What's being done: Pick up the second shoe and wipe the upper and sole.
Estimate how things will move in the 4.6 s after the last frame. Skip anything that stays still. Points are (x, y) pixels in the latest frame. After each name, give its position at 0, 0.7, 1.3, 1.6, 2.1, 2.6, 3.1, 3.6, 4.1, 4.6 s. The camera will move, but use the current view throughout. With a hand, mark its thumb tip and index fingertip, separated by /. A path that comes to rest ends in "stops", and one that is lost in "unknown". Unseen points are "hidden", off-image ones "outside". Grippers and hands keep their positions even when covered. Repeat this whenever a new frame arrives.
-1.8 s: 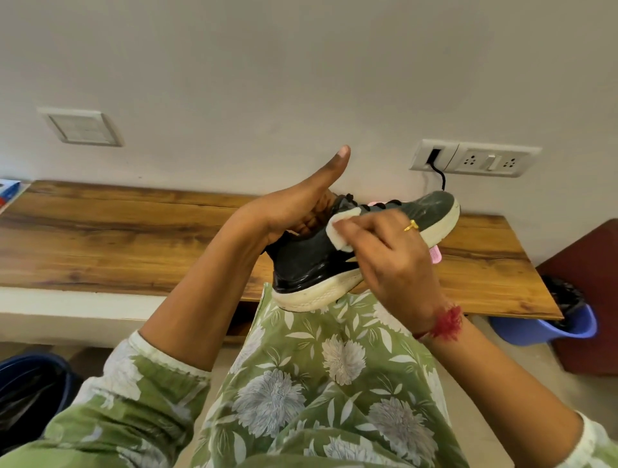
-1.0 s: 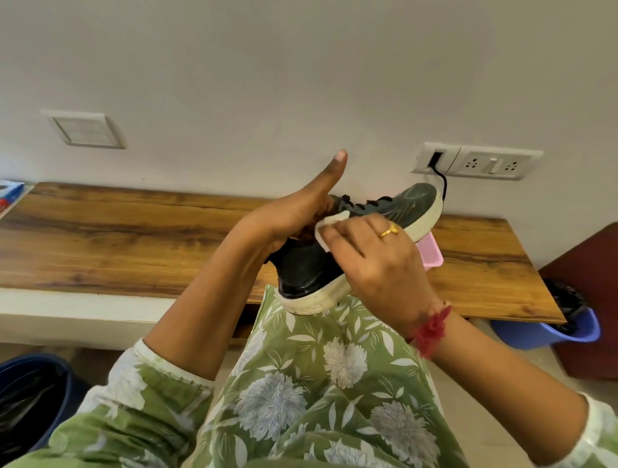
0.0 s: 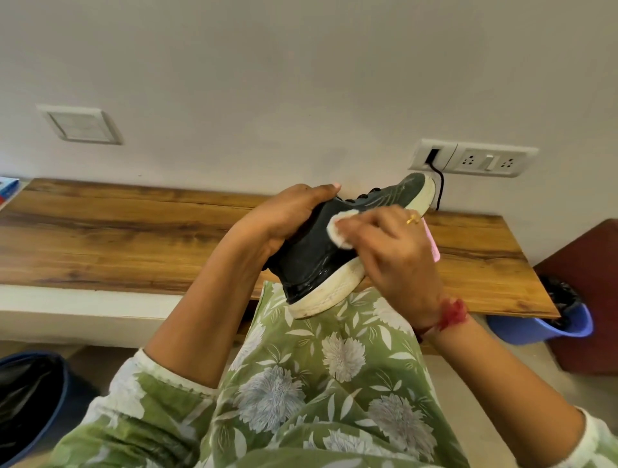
black sneaker with white sole: (348, 241) (347, 222) (349, 215) (353, 213) (359, 216) (354, 215) (354, 225) (357, 237) (358, 238) (351, 231)
white wipe: (340, 228) (332, 234) (324, 243) (319, 243) (316, 249) (352, 228) (364, 208) (377, 198) (365, 207) (356, 206)
left hand: (342, 183)/(344, 218) (336, 169)/(339, 206) (337, 166)/(342, 201) (342, 166)/(346, 204) (349, 168)/(351, 206) (344, 166)/(346, 202) (343, 164)/(349, 201) (348, 174)/(350, 216) (352, 176)/(351, 220) (341, 175)/(330, 222)
right hand: (357, 227)/(347, 220) (346, 236)/(334, 231) (341, 246)/(328, 238) (335, 242)/(321, 240) (330, 250)/(316, 247) (365, 224)/(356, 217) (368, 210)/(365, 195) (390, 196)/(386, 190) (377, 205)/(371, 192) (362, 197)/(355, 195)

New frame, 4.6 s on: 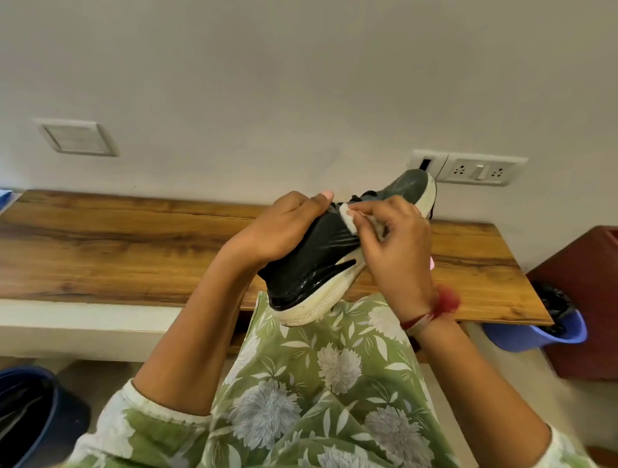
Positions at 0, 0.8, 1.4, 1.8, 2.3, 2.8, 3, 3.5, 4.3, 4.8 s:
black sneaker with white sole: (343, 243) (330, 255) (332, 253) (328, 248) (324, 252) (331, 243) (327, 249) (312, 283) (300, 259) (317, 252)
white wipe: (348, 218) (337, 245) (341, 232) (314, 264) (351, 238) (323, 264) (345, 246) (380, 244) (323, 244) (306, 252)
left hand: (332, 188)/(323, 235) (332, 242)/(331, 245) (329, 231)/(330, 252) (311, 232)/(321, 249) (314, 237)/(331, 250) (311, 233)/(323, 249) (316, 236)/(321, 252) (318, 269)/(298, 277) (281, 266)/(291, 240) (293, 195)/(316, 253)
right hand: (353, 209)/(347, 207) (347, 241)/(341, 226) (349, 227)/(346, 221) (318, 256)/(316, 259) (363, 227)/(362, 231) (324, 255)/(326, 256) (351, 242)/(350, 244) (390, 230)/(382, 225) (335, 243)/(332, 227) (317, 261)/(305, 244)

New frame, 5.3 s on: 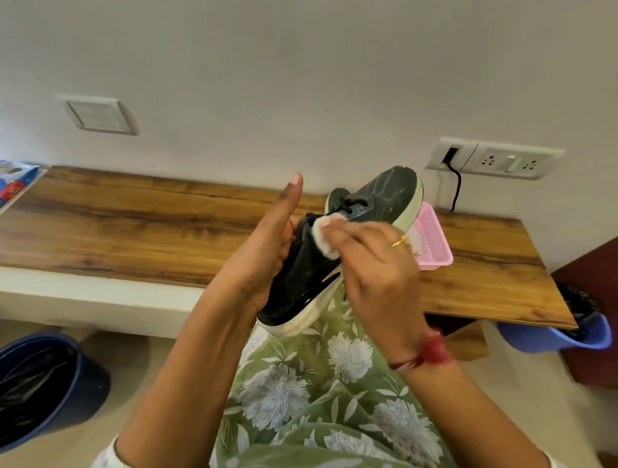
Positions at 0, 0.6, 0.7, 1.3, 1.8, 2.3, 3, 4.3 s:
black sneaker with white sole: (338, 247) (331, 248) (330, 247) (330, 242) (332, 246) (333, 255) (336, 246) (327, 263)
white wipe: (324, 234) (345, 231) (340, 234) (335, 232) (323, 241) (344, 230) (346, 227) (362, 229)
left hand: (307, 180)/(336, 250) (293, 176)/(317, 246) (291, 175)/(317, 245) (285, 177)/(316, 234) (282, 177)/(314, 238) (283, 185)/(319, 254) (321, 253)/(327, 235) (322, 262)/(327, 248)
right hand: (341, 234)/(335, 220) (357, 236)/(349, 222) (355, 240)/(345, 225) (350, 238)/(340, 224) (338, 243)/(327, 231) (355, 246)/(343, 228) (359, 241)/(346, 224) (377, 240)/(363, 223)

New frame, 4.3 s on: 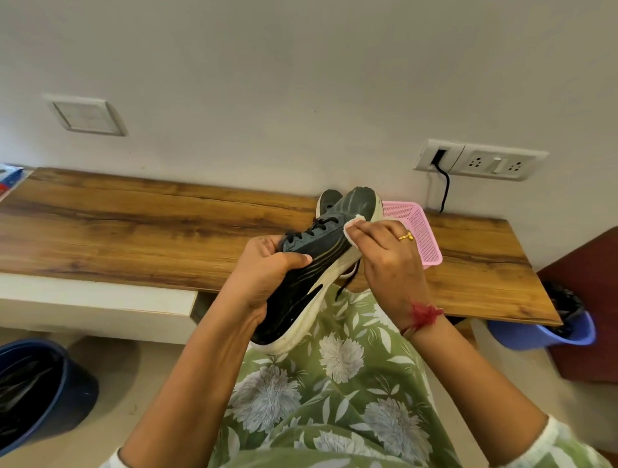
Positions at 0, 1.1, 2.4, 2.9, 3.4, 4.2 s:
black sneaker with white sole: (317, 262) (319, 258) (332, 255) (324, 267) (314, 273) (317, 269)
white wipe: (351, 229) (359, 225) (311, 250) (332, 240) (356, 225) (376, 217)
left hand: (312, 262)/(317, 247) (312, 259)/(317, 244) (308, 229)/(319, 245) (304, 234)/(305, 244) (294, 233)/(308, 249) (297, 234)/(312, 248)
right hand: (366, 240)/(353, 222) (370, 239)/(360, 223) (324, 261)/(315, 252) (344, 254)/(334, 239) (370, 240)/(359, 222) (389, 234)/(375, 221)

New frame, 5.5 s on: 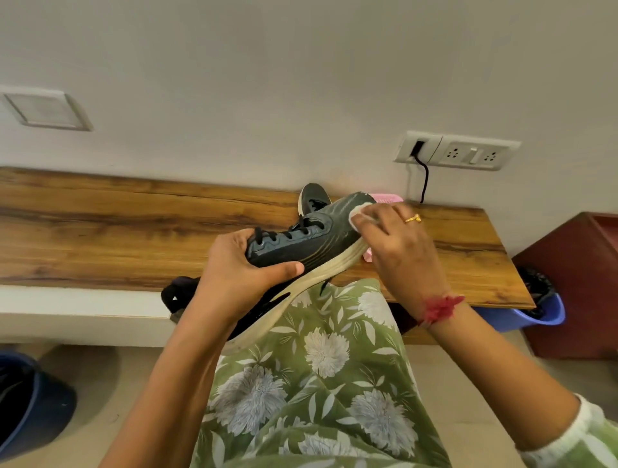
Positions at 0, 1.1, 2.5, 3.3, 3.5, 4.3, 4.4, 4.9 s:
white wipe: (358, 215) (346, 217) (366, 218) (358, 228) (371, 217) (347, 216) (338, 223) (308, 216)
left hand: (305, 271)/(291, 245) (306, 259)/(292, 239) (308, 265)/(297, 249) (301, 262)/(291, 241) (294, 263)/(286, 241) (285, 276)/(283, 260) (290, 274)/(282, 261) (284, 275)/(273, 226)
right hand: (376, 231)/(363, 215) (367, 224)/(352, 208) (385, 222)/(371, 210) (362, 245)/(350, 233) (386, 220)/(372, 214) (311, 235)/(317, 219) (310, 242)/(312, 224) (302, 232)/(312, 231)

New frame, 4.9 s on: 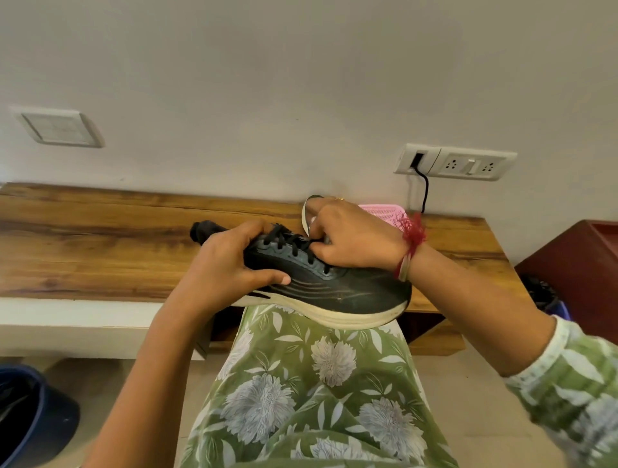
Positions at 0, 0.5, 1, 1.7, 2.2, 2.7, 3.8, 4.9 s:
black sneaker with white sole: (301, 275) (304, 279) (300, 280) (296, 284) (284, 277) (292, 294) (330, 296) (325, 235)
white wipe: (315, 226) (318, 229) (312, 230) (304, 231) (377, 224) (362, 238) (402, 272) (448, 194)
left hand: (293, 282)/(282, 236) (335, 315)/(311, 250) (331, 302)/(305, 255) (324, 303)/(290, 276) (300, 295)/(280, 272) (335, 274)/(300, 273) (372, 289)/(316, 297) (359, 232)/(314, 240)
right hand: (310, 242)/(319, 241) (312, 249)/(322, 246) (303, 247)/(314, 238) (293, 257)/(311, 258) (370, 227)/(369, 192) (380, 247)/(369, 232) (392, 269)/(404, 256) (438, 190)/(441, 178)

